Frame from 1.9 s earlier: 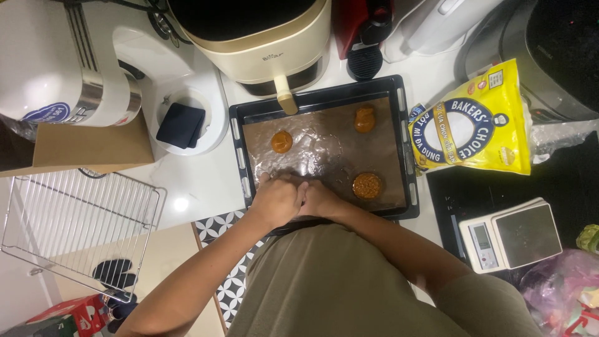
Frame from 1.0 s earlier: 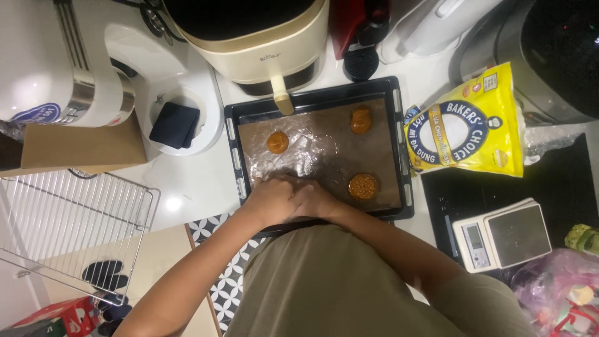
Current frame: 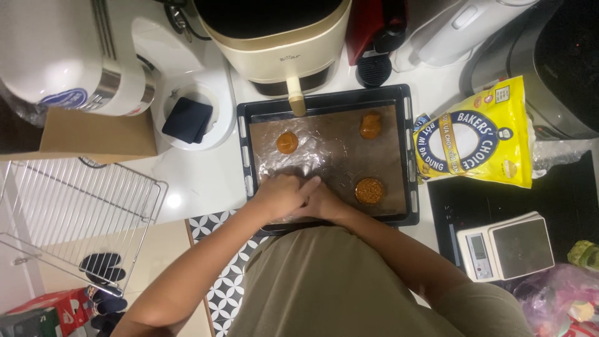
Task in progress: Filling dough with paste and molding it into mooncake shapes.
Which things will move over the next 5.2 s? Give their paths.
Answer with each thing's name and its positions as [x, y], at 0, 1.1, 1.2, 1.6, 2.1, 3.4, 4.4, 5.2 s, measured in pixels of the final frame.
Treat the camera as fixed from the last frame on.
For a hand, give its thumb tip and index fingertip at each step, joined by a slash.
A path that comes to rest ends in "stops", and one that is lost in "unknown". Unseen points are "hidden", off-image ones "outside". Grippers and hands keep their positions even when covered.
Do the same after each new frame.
cream plastic mooncake press mold: hidden [296, 200] [294, 204] [299, 200] [305, 195] [276, 198] [268, 209] [259, 205]
left hand: [316, 183]/[295, 203] [318, 177]/[302, 197] [318, 188]/[304, 199] [316, 198]/[309, 198] [314, 180]/[293, 194] [260, 150]/[271, 185] [240, 160]/[259, 197] [210, 154]/[242, 188]
right hand: [291, 211]/[290, 193] [291, 213]/[299, 199] [290, 212]/[300, 196] [294, 217]/[300, 162] [309, 204]/[312, 190] [303, 175]/[286, 184] [293, 186]/[277, 193] [297, 187]/[275, 191]

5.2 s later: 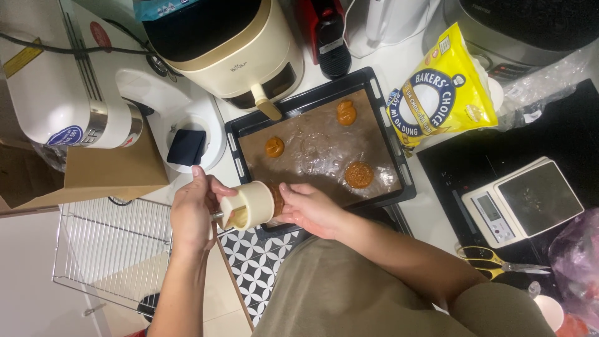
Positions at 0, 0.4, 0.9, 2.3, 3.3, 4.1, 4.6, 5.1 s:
cream plastic mooncake press mold: [247, 206] [243, 204] [243, 206] [234, 256] [234, 226] [221, 230] [217, 264] [220, 271]
round patterned golden mooncake: [276, 198] [273, 195] [270, 197] [261, 193] [268, 210] [271, 216] [278, 216] [275, 222]
left hand: [193, 169]/[229, 193] [179, 174]/[217, 194] [179, 181]/[215, 198] [176, 318]/[218, 294] [163, 199]/[201, 221] [169, 196]/[195, 212] [151, 217]/[180, 247] [147, 234]/[181, 260]
right hand: [284, 184]/[267, 193] [277, 195]/[261, 192] [279, 192]/[262, 195] [298, 183]/[263, 179] [277, 201]/[257, 207] [278, 205]/[278, 204] [288, 238]/[273, 211] [286, 233]/[267, 214]

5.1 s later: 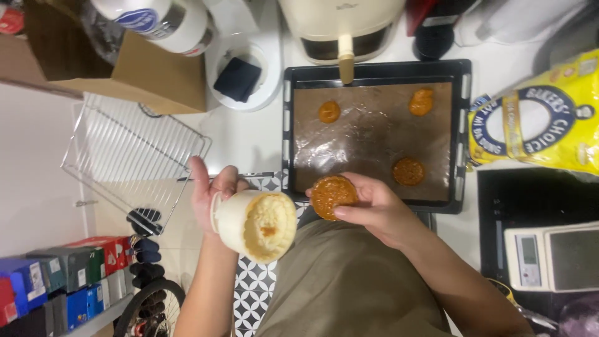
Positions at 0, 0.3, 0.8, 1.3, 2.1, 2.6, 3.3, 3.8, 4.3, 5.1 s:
cream plastic mooncake press mold: [255, 224] [262, 228] [253, 197] [265, 163] [290, 217] [284, 216] [289, 211] [288, 214] [293, 215] [295, 217]
round patterned golden mooncake: [333, 198] [343, 196] [344, 199] [398, 170] [366, 161] stops
left hand: [192, 160]/[224, 199] [200, 157]/[231, 200] [186, 165]/[225, 177] [232, 170]/[245, 160] [226, 184]/[262, 189] [213, 189]/[251, 195] [216, 181]/[255, 190] [208, 184]/[249, 193] [209, 185]/[251, 195] [209, 185]/[253, 198]
right hand: [336, 211]/[320, 185] [340, 211]/[328, 183] [352, 208]/[332, 184] [435, 166]/[389, 152] [357, 158]/[368, 135] [320, 250]/[317, 230] [328, 242]/[327, 224] [334, 234]/[339, 222] [337, 238]/[341, 225] [331, 248]/[330, 233]

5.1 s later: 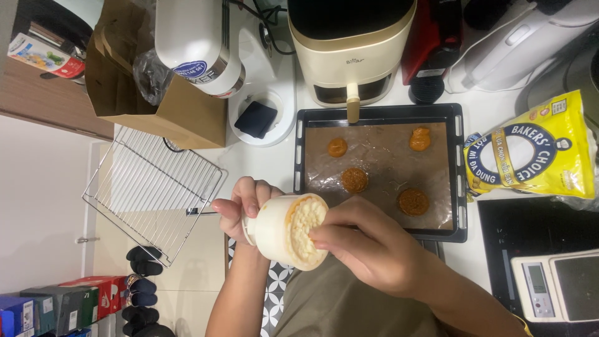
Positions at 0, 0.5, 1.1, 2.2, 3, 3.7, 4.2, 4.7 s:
cream plastic mooncake press mold: [289, 230] [287, 231] [291, 233] [303, 241] [373, 270] outside outside outside
left hand: [212, 205]/[252, 214] [208, 208]/[248, 217] [207, 213]/[250, 221] [228, 195]/[265, 214] [357, 189]/[361, 231] unknown
right hand: [321, 250]/[318, 233] [325, 243]/[327, 226] [330, 243]/[335, 224] [340, 265]/[328, 240] outside unknown

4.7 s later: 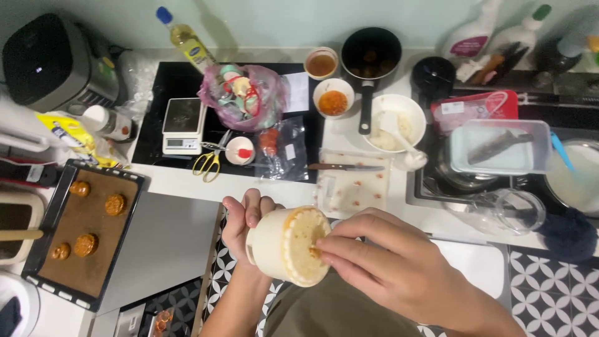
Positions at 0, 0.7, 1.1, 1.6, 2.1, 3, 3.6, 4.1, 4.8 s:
cream plastic mooncake press mold: [288, 245] [239, 261] [240, 259] [240, 263] [245, 258] [327, 252] [236, 243] [234, 273] [146, 260]
left hand: [225, 197]/[251, 224] [170, 210]/[197, 241] [174, 208]/[199, 238] [173, 210]/[198, 242] [180, 213]/[204, 241] [332, 331]/[305, 302] [189, 196]/[212, 217] [179, 215]/[201, 249] [120, 298]/[134, 286]
right hand: [331, 263]/[325, 241] [259, 282]/[250, 268] [260, 295]/[243, 272] [250, 296]/[236, 275] [314, 244]/[315, 231] [374, 222]/[319, 227] [253, 272]/[258, 215] [237, 305]/[209, 284] [194, 224]/[186, 221]

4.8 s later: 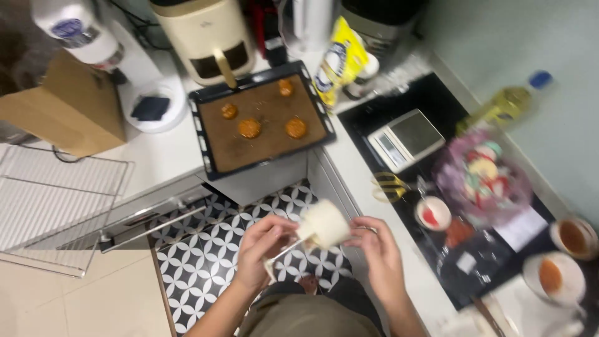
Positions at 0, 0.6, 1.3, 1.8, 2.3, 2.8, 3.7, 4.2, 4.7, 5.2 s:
cream plastic mooncake press mold: [319, 227] [219, 154] hidden hidden hidden hidden hidden hidden hidden hidden
round patterned golden mooncake: [249, 128] [233, 120] [246, 52] [244, 24] outside [209, 15] [211, 34] [237, 77] [238, 56] [238, 44]
left hand: [277, 230]/[290, 231] [210, 144]/[211, 149] [218, 84]/[202, 72] [264, 70]/[238, 18] [253, 82]/[211, 42] [248, 83]/[206, 29] [252, 93]/[216, 42] [240, 101]/[230, 79] [238, 84]/[202, 44] [254, 98]/[238, 50]
right hand: [361, 234]/[355, 222] [242, 141]/[235, 119] [263, 44]/[236, 63] [273, 34]/[233, 59] [242, 10]/[221, 4] [232, 42]/[211, 39] [242, 36]/[206, 58] [234, 86]/[206, 97] [241, 74]/[208, 79] [236, 61]/[204, 81]

